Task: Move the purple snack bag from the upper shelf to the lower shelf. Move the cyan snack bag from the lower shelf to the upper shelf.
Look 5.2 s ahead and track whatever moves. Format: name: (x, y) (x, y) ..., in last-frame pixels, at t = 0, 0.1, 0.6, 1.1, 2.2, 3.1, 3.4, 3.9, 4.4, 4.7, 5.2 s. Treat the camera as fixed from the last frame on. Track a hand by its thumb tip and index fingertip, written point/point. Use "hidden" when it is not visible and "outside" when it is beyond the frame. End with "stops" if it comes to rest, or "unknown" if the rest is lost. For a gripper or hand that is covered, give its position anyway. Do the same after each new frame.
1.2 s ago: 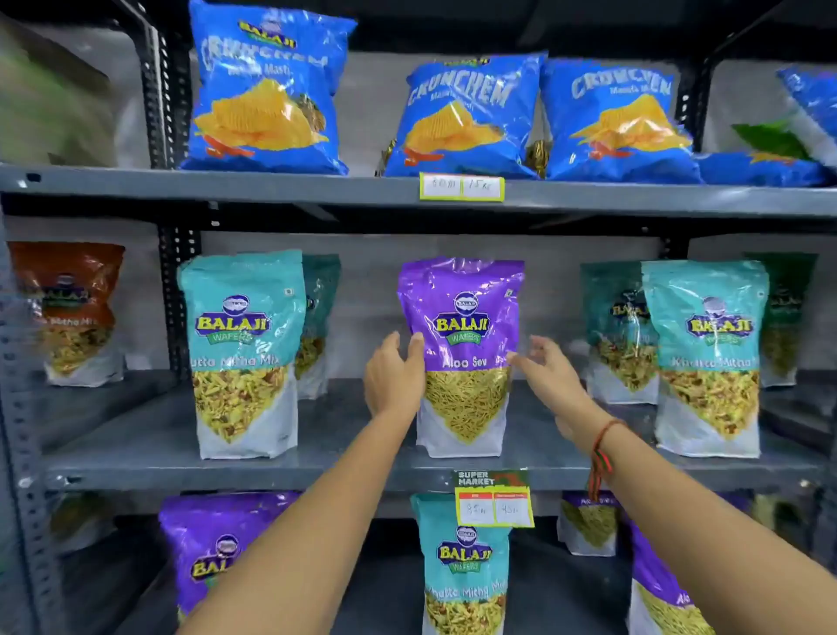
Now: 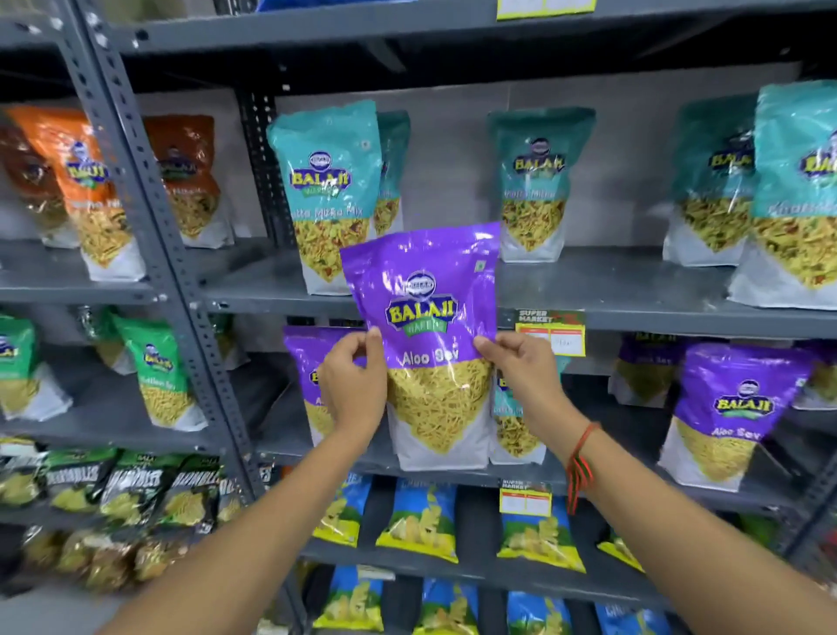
purple Balaji Aloo Sev snack bag: (432, 347) (424, 377) (413, 383) (411, 383) (431, 367) stops
cyan Balaji Khatta Mitha Mix snack bag: (518, 414) (518, 414) (518, 414) (518, 414) (519, 429) (520, 211) (517, 218) (516, 219) (541, 218) (547, 215) (551, 220)
left hand: (371, 330)/(378, 355) (370, 362)/(375, 384) (374, 383)/(377, 405) (380, 394)/(372, 394) (494, 414)/(482, 438) (480, 170)/(470, 212) (483, 177)/(486, 200) (502, 284)/(477, 264) (523, 281)/(503, 267) (528, 283)/(504, 267) (438, 277)/(429, 271)
right hand: (478, 342)/(472, 346) (467, 373)/(461, 377) (438, 394)/(441, 403) (438, 403)/(444, 397) (548, 413)/(564, 443) (567, 178)/(596, 209) (559, 186)/(580, 215) (530, 285)/(541, 252) (553, 289)/(560, 259) (556, 289)/(572, 255) (488, 289)/(512, 255)

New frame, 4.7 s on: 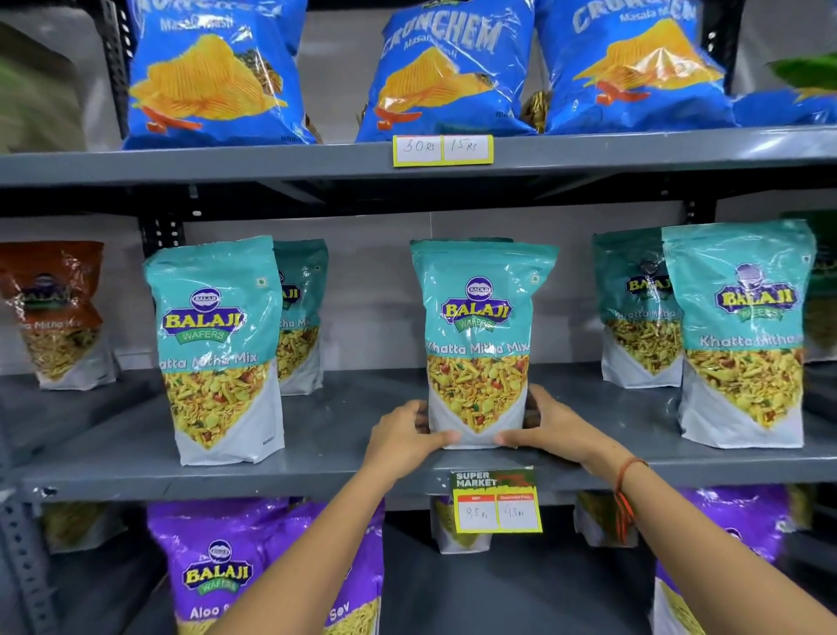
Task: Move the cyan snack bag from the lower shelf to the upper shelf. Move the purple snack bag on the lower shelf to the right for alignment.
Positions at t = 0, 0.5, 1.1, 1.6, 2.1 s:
purple Balaji Aloo Sev snack bag: (348, 587) (348, 587) (330, 586) (370, 582) (466, 578)
left hand: (462, 436)/(435, 411) (344, 449)/(334, 439) outside outside outside
right hand: (497, 442)/(510, 392) (404, 475)/(432, 423) outside outside outside/(497, 633)

